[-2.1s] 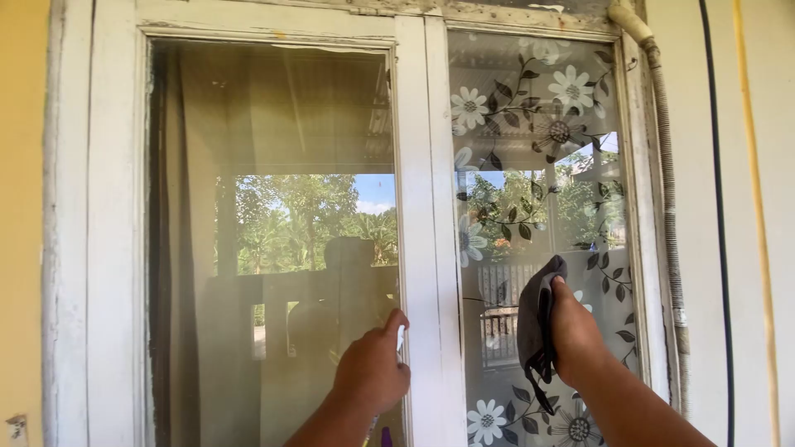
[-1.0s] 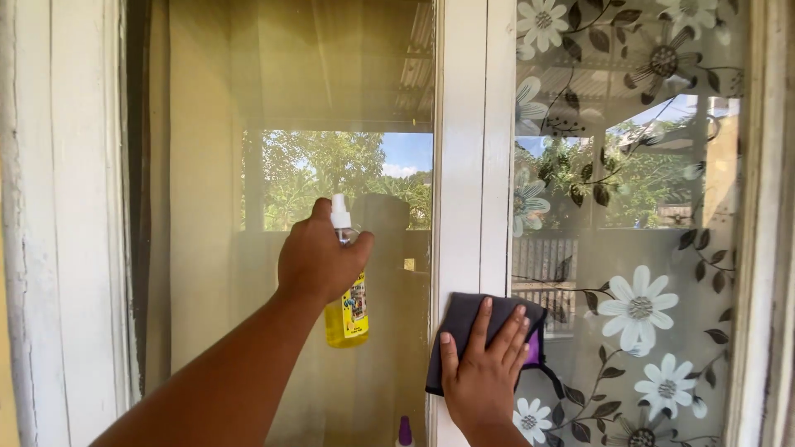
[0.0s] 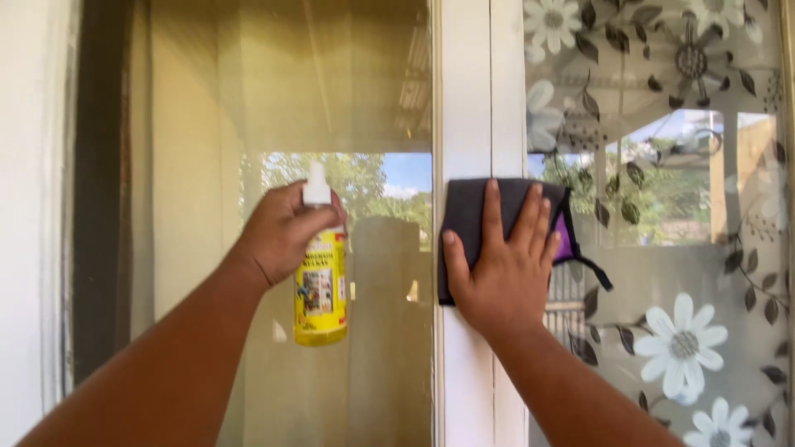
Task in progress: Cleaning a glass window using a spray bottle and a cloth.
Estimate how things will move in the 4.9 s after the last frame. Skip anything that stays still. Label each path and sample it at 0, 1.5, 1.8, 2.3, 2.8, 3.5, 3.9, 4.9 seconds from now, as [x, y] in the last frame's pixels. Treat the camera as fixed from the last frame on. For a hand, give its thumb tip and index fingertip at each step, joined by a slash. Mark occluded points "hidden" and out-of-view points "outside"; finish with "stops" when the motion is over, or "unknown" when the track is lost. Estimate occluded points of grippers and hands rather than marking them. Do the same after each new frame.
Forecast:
gray and purple cloth: [503, 238] [510, 143] [504, 196] [513, 131] [516, 128] [505, 129] [503, 196] [497, 226]
left hand: [332, 216]/[338, 216] [347, 220]/[341, 215] [342, 220]/[338, 217] [340, 217]/[337, 214] [339, 217]/[337, 215] [317, 215]/[322, 208] stops
right hand: [451, 236]/[496, 183] [459, 137]/[505, 86] [451, 192]/[495, 135] [464, 128]/[502, 74] [469, 122]/[504, 68] [452, 127]/[485, 69] [450, 201]/[482, 140] [455, 257]/[456, 190]

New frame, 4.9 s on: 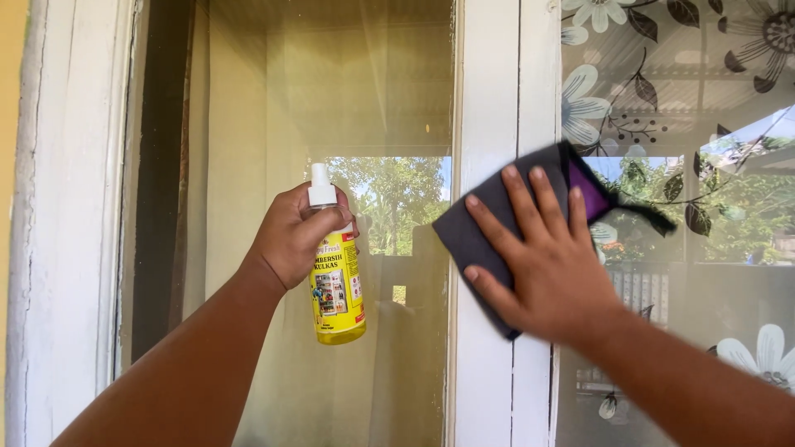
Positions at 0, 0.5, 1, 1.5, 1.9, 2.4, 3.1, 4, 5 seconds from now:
yellow spray bottle: [333, 262] [332, 261] [336, 263] [336, 264] [342, 265] [339, 261] [473, 194] [535, 140] [630, 125]
gray and purple cloth: [522, 233] [520, 175] [539, 152] [519, 246] [520, 319] [562, 169] outside outside outside
left hand: [338, 216]/[345, 213] [336, 216]/[343, 213] [342, 215]/[348, 212] [343, 218]/[348, 214] [350, 220]/[354, 215] [342, 211]/[348, 210] [545, 124]/[497, 40] [560, 109]/[566, 25] [645, 113]/[670, 28]
right hand: [474, 265]/[477, 193] [472, 209]/[477, 139] [495, 197]/[489, 128] [475, 294]/[471, 223] [496, 372]/[469, 312] [504, 196]/[528, 117] [747, 117]/[791, 40] [754, 166]/outside [740, 175]/[773, 113]

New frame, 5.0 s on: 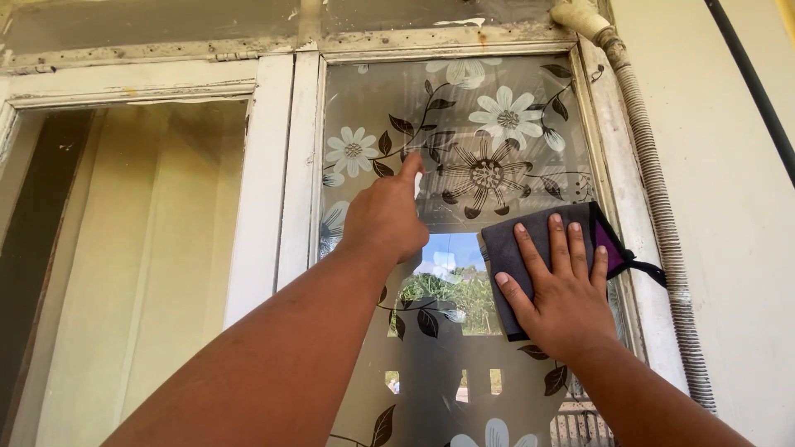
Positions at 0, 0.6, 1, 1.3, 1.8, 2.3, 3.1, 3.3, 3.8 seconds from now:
yellow spray bottle: [400, 242] [452, 244] [331, 230] [301, 248] [303, 259] [302, 261] [305, 267] [305, 267] [300, 280]
gray and purple cloth: [548, 267] [551, 286] [546, 283] [493, 234] [385, 187] [541, 138] [417, 105] [523, 107] [452, 169]
left hand: [408, 233]/[417, 172] [453, 229]/[472, 160] [367, 205]/[338, 190] [325, 215]/[303, 166] [330, 226]/[315, 173] [335, 233]/[334, 226] [337, 240]/[339, 219] [338, 240]/[340, 231] [333, 253]/[334, 208]
right hand: [504, 278]/[522, 227] [508, 298]/[526, 245] [493, 290]/[518, 231] [442, 241]/[471, 190] [340, 205]/[355, 152] [487, 131]/[527, 96] [367, 120]/[392, 72] [474, 104]/[509, 64] [398, 177]/[426, 129]

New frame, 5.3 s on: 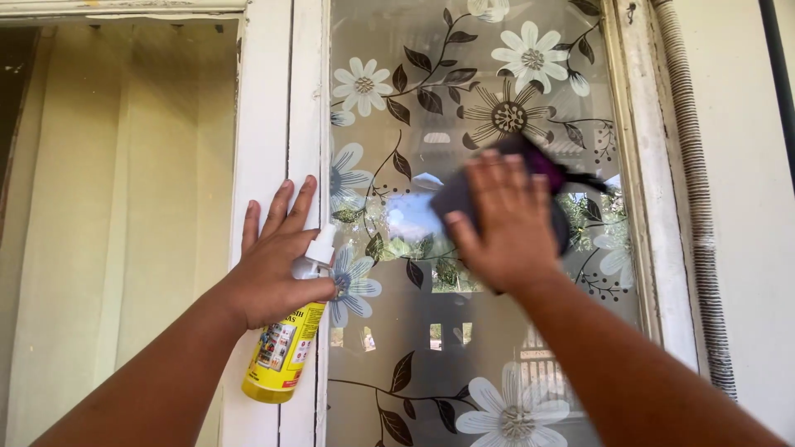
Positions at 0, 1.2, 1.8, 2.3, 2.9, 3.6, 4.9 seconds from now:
gray and purple cloth: [502, 209] [578, 224] [421, 224] [574, 231] [436, 234] [471, 224] [558, 221]
left hand: [334, 295]/[330, 233] [338, 294]/[334, 230] [339, 292]/[331, 233] [342, 294]/[341, 229] [335, 294]/[335, 233] [335, 292]/[350, 232] [337, 296]/[342, 235]
right hand: [457, 216]/[480, 156] [520, 203]/[566, 161] [374, 253]/[389, 192] [534, 195]/[587, 176] [389, 267]/[400, 206] [432, 225]/[472, 177] [513, 249]/[524, 189]

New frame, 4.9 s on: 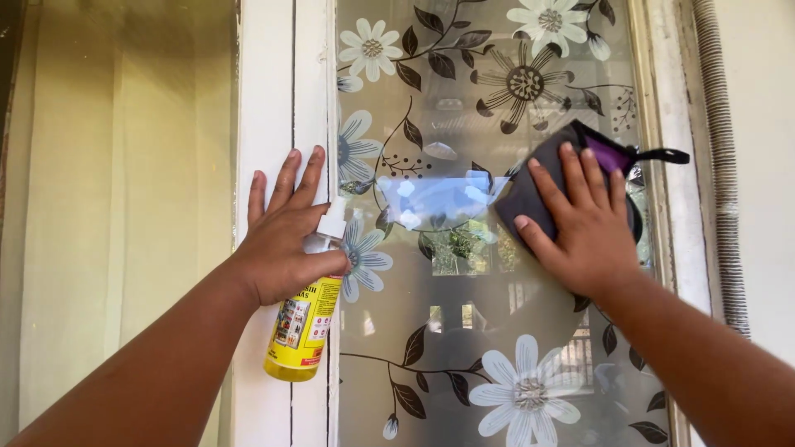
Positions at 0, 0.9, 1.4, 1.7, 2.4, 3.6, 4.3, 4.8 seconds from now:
gray and purple cloth: [571, 194] [496, 216] [518, 181] [421, 243] [408, 228] [490, 211] [480, 210] [429, 172]
left hand: [345, 271]/[348, 209] [341, 269]/[340, 208] [343, 268]/[339, 206] [341, 266]/[339, 201] [339, 268]/[326, 207] [346, 271]/[348, 208] [343, 270]/[347, 202] [343, 270]/[335, 210]
right hand: [524, 223]/[536, 161] [447, 251]/[456, 188] [470, 164]/[508, 118] [382, 292]/[373, 228] [359, 269]/[363, 204] [450, 267]/[443, 201] [441, 260]/[431, 195] [374, 201]/[390, 140]

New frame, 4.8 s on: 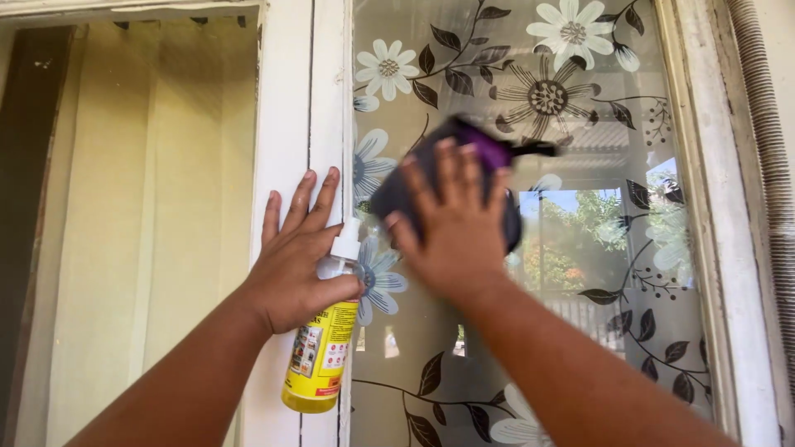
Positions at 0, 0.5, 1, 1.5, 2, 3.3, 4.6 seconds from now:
yellow spray bottle: [325, 324] [329, 326] [321, 327] [328, 327] [348, 205] [324, 221] [327, 258]
gray and purple cloth: [447, 190] [631, 154] [448, 197] [559, 145] [535, 177] [586, 54] [473, 94]
left hand: [358, 291]/[351, 229] [361, 292]/[350, 232] [354, 294]/[361, 227] [358, 292]/[361, 242] [359, 162]/[361, 174] [351, 178]/[352, 147] [351, 217]/[339, 162]
right hand: [391, 220]/[407, 158] [572, 148]/[604, 96] [404, 243]/[395, 178] [510, 125]/[555, 79] [495, 183]/[489, 136] [546, 46]/[566, 2] [433, 106]/[436, 59]

